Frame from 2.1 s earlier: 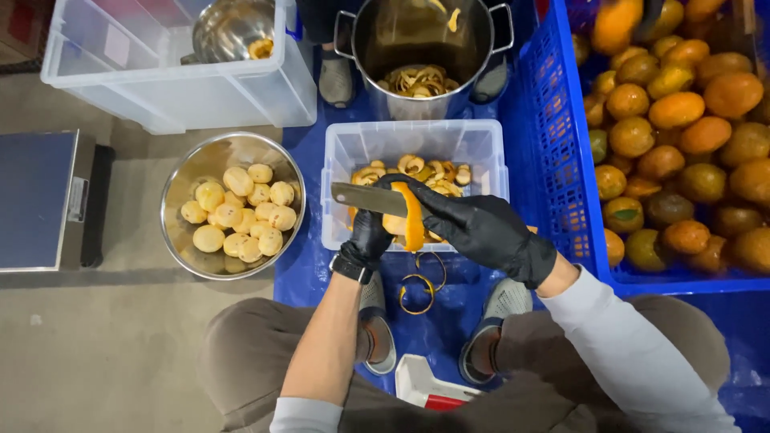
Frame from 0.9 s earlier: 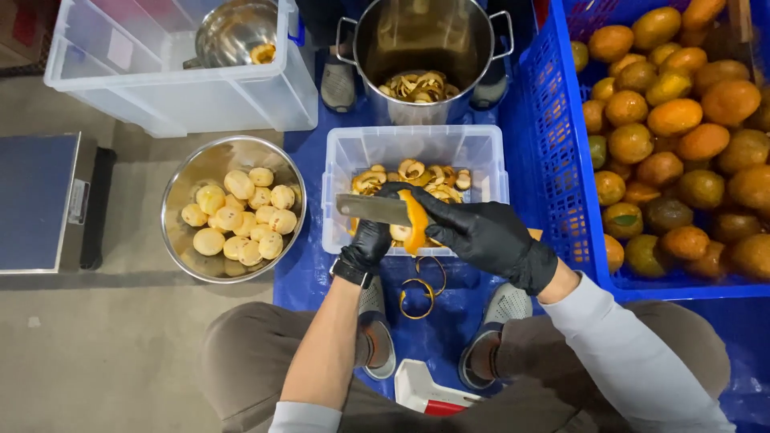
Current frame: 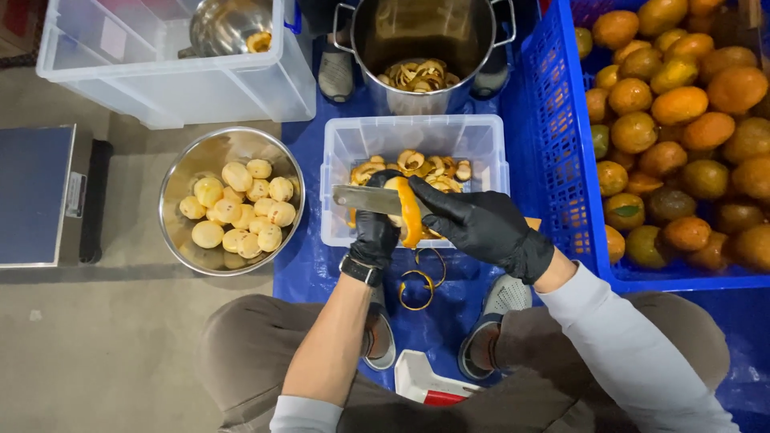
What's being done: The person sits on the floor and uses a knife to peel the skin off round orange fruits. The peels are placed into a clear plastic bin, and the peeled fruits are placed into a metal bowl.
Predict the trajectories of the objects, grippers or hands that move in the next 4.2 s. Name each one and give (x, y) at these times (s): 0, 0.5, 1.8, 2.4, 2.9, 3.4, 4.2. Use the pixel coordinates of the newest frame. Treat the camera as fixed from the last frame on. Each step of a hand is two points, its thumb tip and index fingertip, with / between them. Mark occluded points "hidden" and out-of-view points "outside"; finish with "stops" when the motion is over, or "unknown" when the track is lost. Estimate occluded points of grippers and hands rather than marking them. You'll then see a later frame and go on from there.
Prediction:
broad-bladed knife: (381, 201) (381, 198) (379, 197) (420, 150) (417, 167) (388, 198) (385, 189)
partly peeled orange: (401, 202) (398, 204) (397, 212) (394, 195) (373, 182) (395, 179) (398, 191)
left hand: (369, 180)/(386, 170) (367, 180)/(384, 166) (380, 185)/(395, 181) (388, 173)/(388, 168) (345, 161)/(365, 155) (362, 192)/(341, 172) (364, 181)/(371, 164)
right hand: (426, 218)/(411, 183) (426, 216)/(409, 186) (427, 216)/(411, 185) (449, 186)/(445, 150) (448, 195)/(453, 147) (424, 218)/(415, 177) (429, 214)/(419, 175)

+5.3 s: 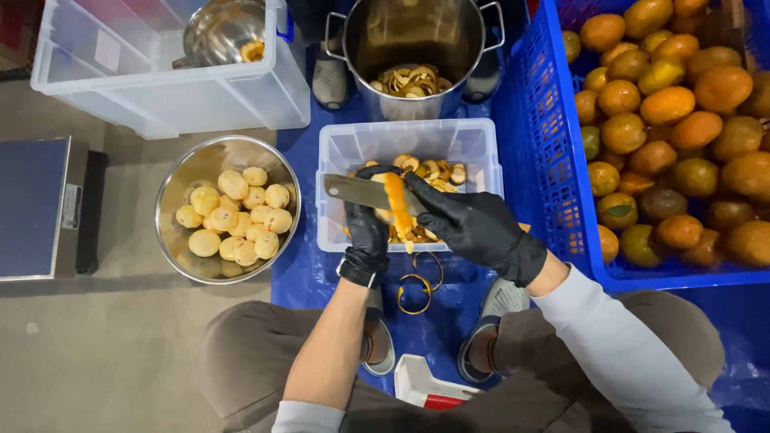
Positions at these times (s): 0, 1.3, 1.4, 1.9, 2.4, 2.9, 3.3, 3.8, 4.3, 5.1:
broad-bladed knife: (373, 194) (371, 184) (373, 182) (370, 183) (377, 181) (370, 188) (380, 178) (377, 187) (367, 179) (436, 166)
partly peeled orange: (387, 197) (393, 197) (394, 190) (390, 191) (390, 188) (384, 189) (390, 186) (394, 191) (384, 182) (404, 185)
left hand: (363, 185)/(374, 173) (380, 184)/(374, 161) (377, 184)/(377, 161) (369, 189)/(361, 172) (372, 196)/(369, 180) (369, 182)/(365, 163) (372, 187)/(358, 162) (374, 186)/(380, 165) (369, 180)/(356, 156) (402, 180)/(393, 164)
right hand: (421, 218)/(409, 183) (420, 207)/(405, 174) (422, 206)/(409, 175) (415, 206)/(402, 170) (425, 204)/(411, 170) (419, 211)/(405, 176) (420, 205)/(407, 170) (420, 210)/(408, 173) (415, 209)/(404, 168) (457, 188)/(462, 168)

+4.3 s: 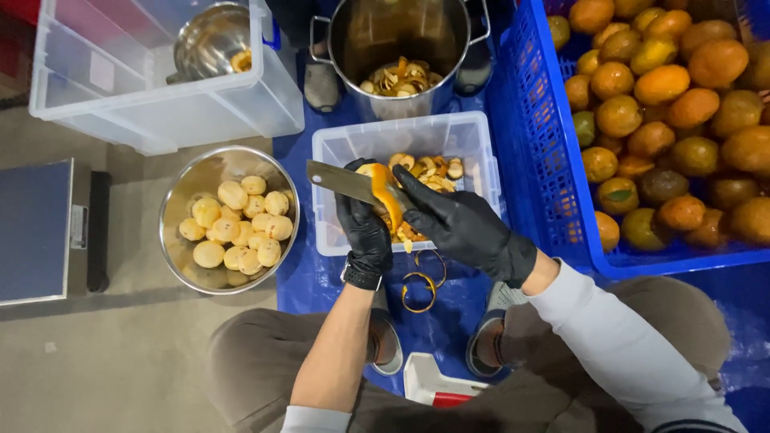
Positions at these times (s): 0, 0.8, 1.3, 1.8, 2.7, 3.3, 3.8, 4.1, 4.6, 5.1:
broad-bladed knife: (355, 185) (427, 164) (401, 160) (364, 202) (362, 180) (360, 186) (360, 189) (359, 180) stops
partly peeled orange: (374, 185) (397, 186) (377, 183) (376, 179) (383, 189) (374, 184) (385, 185) stops
left hand: (359, 184)/(345, 161) (395, 181)/(384, 166) (364, 186)/(359, 159) (350, 189)/(352, 166) (364, 184)/(346, 159) (348, 184)/(349, 162) (356, 180)/(350, 155) (357, 188)/(336, 172) (366, 174)/(353, 148) (362, 187)/(336, 172)
right hand: (404, 211)/(391, 171) (450, 185)/(454, 165) (429, 190)/(436, 154) (405, 224)/(402, 174) (404, 212)/(389, 173) (399, 221)/(392, 177) (414, 212)/(398, 173) (406, 214)/(391, 173) (408, 210)/(395, 174) (402, 216)/(395, 173)

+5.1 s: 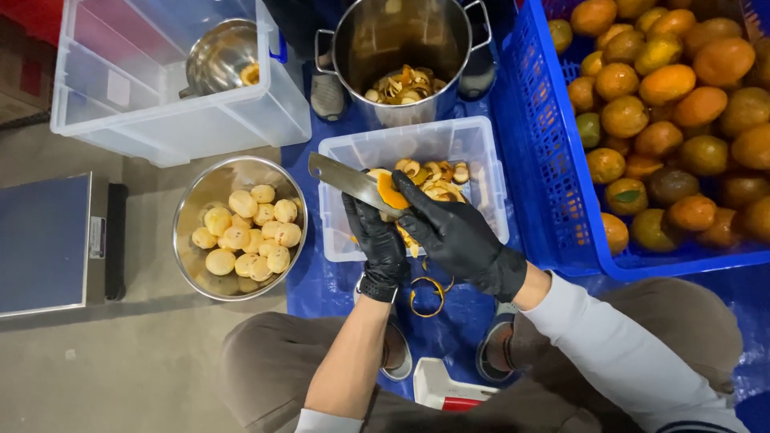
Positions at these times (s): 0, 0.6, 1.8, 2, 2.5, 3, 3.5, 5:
broad-bladed knife: (357, 185) (371, 176) (377, 191) (390, 157) (414, 153) (412, 158) (367, 196) (372, 185)
partly peeled orange: (384, 194) (370, 192) (383, 197) (400, 202) (382, 193) (401, 198) (389, 190) (379, 186)
left hand: (365, 193)/(340, 179) (355, 185)/(349, 171) (360, 193)/(365, 181) (372, 192)/(376, 179) (360, 178)/(374, 175) (386, 176)/(398, 173) (371, 187)/(377, 169) (362, 184)/(357, 177)
right hand: (403, 220)/(395, 179) (407, 207)/(397, 177) (409, 212)/(398, 182) (419, 191)/(407, 164) (440, 181)/(429, 169) (426, 190)/(421, 162) (405, 222)/(402, 172) (411, 212)/(406, 174)

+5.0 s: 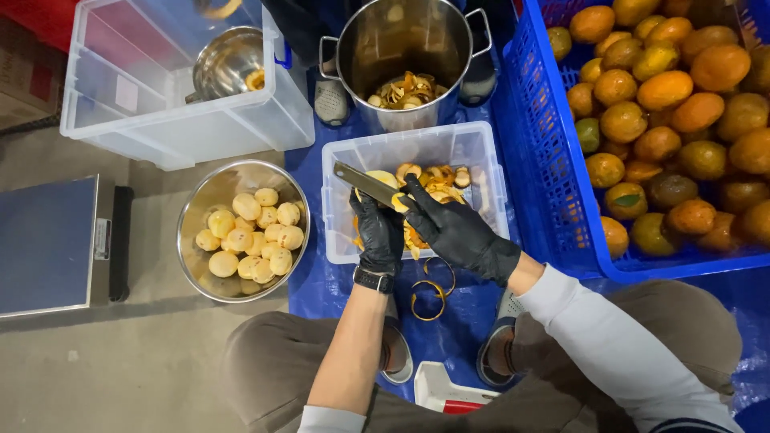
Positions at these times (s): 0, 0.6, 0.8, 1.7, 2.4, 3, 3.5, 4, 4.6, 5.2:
broad-bladed knife: (373, 188) (382, 181) (371, 189) (369, 194) (394, 174) (390, 190) (331, 234) (390, 200) (604, 139) (595, 178)
partly peeled orange: (380, 190) (376, 188) (382, 187) (392, 209) (380, 198) (374, 206) (284, 251) (277, 261) stops
whole orange: (612, 237) (612, 237) (612, 237) (612, 237) (612, 237) (612, 237) (612, 237) (612, 237) (612, 237) (643, 240)
left hand: (363, 188)/(359, 181) (356, 184)/(368, 170) (356, 188)/(372, 173) (373, 189)/(397, 187) (363, 177)/(387, 182) (365, 193)/(384, 197) (275, 247)/(289, 247) (351, 191)/(354, 185) (522, 198)/(525, 184) (567, 213)/(567, 201)
right hand: (411, 215)/(407, 178) (415, 214)/(411, 175) (406, 216)/(401, 174) (408, 219)/(397, 178) (419, 203)/(420, 168) (408, 230)/(408, 189) (354, 266)/(353, 246) (418, 229)/(421, 203) (597, 198)/(610, 203) (570, 234)/(615, 224)

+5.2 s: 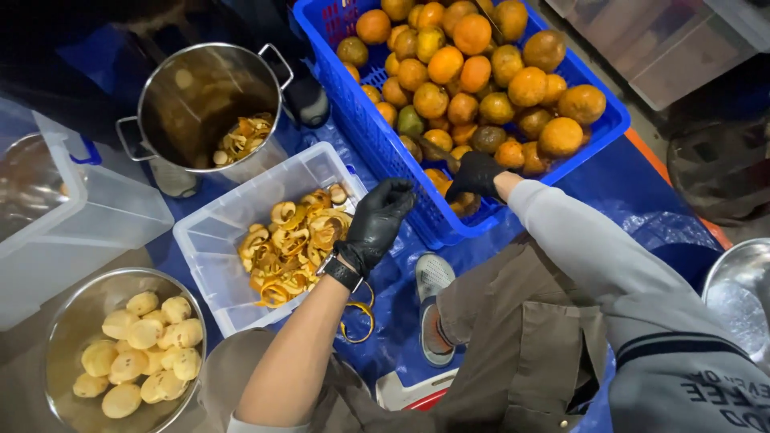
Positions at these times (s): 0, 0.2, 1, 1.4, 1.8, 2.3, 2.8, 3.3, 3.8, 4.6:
broad-bladed knife: (436, 149) (462, 91) (245, 243) (271, 256) (256, 244) (244, 291) (233, 277) (241, 271) (255, 256) (237, 289)
whole orange: (463, 198) (459, 160) (222, 301) (209, 315) (229, 298) (203, 298) (249, 288) (240, 297) (257, 288) (214, 285)
left hand: (418, 193)/(414, 182) (420, 201)/(407, 177) (237, 289)/(237, 270) (254, 285)/(243, 276) (251, 265)/(250, 260) (202, 285)/(208, 269) (244, 277)/(237, 262) (238, 272)/(236, 265) (255, 270)/(256, 259) (214, 282)/(205, 275)
right hand: (438, 205)/(469, 179) (451, 164)/(481, 154) (289, 283)/(286, 264) (266, 292)/(268, 262) (279, 275)/(268, 242) (296, 303)/(278, 274) (281, 292)/(276, 260) (288, 285)/(289, 256) (293, 263)/(298, 246) (282, 299)/(271, 259)

